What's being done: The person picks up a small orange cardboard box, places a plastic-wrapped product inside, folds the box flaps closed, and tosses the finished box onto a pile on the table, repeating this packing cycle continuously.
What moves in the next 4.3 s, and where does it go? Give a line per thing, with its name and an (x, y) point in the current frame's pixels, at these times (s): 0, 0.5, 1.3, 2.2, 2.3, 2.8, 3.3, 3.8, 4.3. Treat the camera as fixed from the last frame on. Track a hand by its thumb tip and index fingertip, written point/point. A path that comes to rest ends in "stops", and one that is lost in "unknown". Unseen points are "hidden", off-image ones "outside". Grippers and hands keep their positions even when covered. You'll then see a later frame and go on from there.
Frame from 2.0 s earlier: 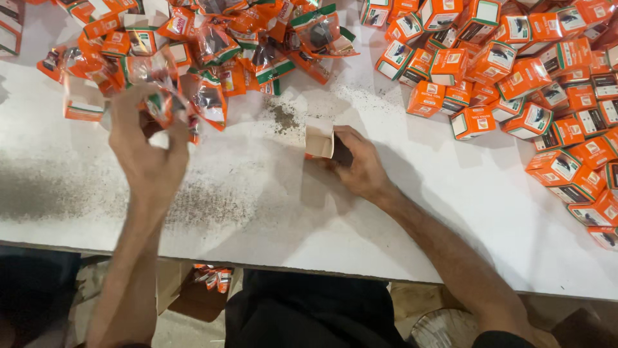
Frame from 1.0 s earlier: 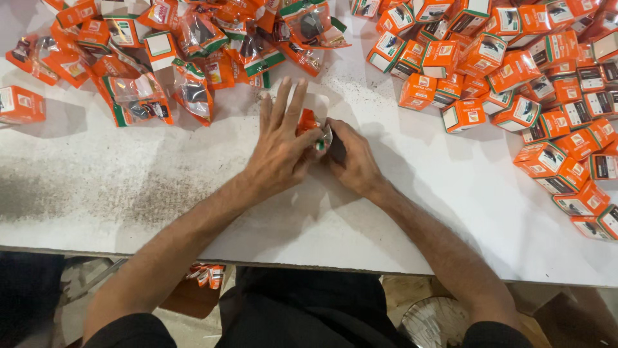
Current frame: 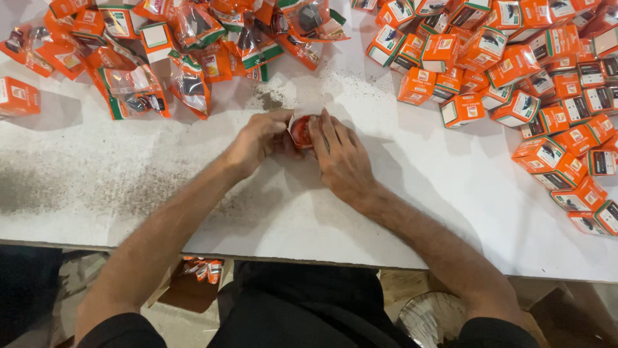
small orange cardboard box: (16, 98) (16, 98) (16, 98) (16, 98) (16, 98) outside (304, 139) (310, 147) (300, 134)
orange and green plastic-wrapped product: (189, 84) (189, 84) (189, 84) (189, 84) (189, 84) (189, 84) (193, 83) (300, 150) (307, 141)
left hand: (290, 125)/(309, 119) (303, 121)/(302, 109) (301, 149)/(304, 136) (301, 155)/(311, 142) (301, 160)/(315, 144) (39, 78)/outside (225, 99)/(199, 64) (282, 159)/(280, 153) (289, 144)/(290, 124)
right hand: (320, 150)/(317, 117) (318, 152)/(316, 126) (317, 153)/(329, 131) (315, 154)/(317, 132) (314, 155)/(314, 137) (311, 139)/(333, 97) (304, 159)/(313, 123) (306, 162)/(304, 131) (312, 163)/(308, 129)

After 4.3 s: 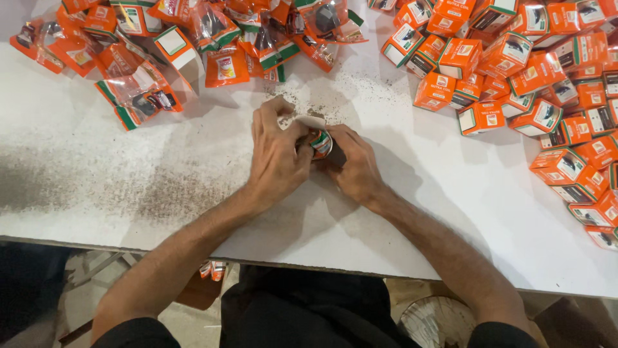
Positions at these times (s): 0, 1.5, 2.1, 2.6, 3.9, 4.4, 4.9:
small orange cardboard box: (317, 138) (312, 144) (340, 113) hidden hidden hidden hidden
small orange cardboard box: (176, 46) (176, 46) (176, 46) (296, 161) (309, 136) (308, 138) (314, 143)
orange and green plastic-wrapped product: (139, 95) (139, 95) (139, 95) (139, 95) (309, 138) (307, 139) hidden
left hand: (301, 147)/(303, 126) (305, 158)/(306, 148) (268, 133)/(263, 110) (273, 145)/(282, 121) (308, 133)/(299, 112) (298, 133)/(306, 127) (309, 157)/(315, 138)
right hand: (324, 166)/(321, 132) (319, 165)/(330, 136) (355, 125)/(355, 113) (302, 177)/(307, 131) (320, 163)/(323, 126) (323, 159)/(316, 129) (322, 159)/(333, 134)

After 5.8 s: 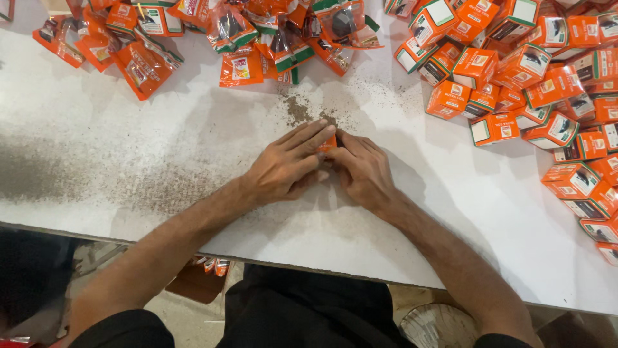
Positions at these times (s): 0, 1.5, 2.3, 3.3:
small orange cardboard box: (159, 20) (326, 142) (318, 139) (318, 146)
orange and green plastic-wrapped product: (241, 69) (250, 90) (319, 140) hidden
left hand: (326, 170)/(323, 156) (254, 110)/(250, 74) (315, 137)/(305, 117) (312, 157)/(325, 137)
right hand: (335, 166)/(329, 152) (326, 161)/(331, 125) (329, 165)/(331, 126) (329, 164)/(337, 138)

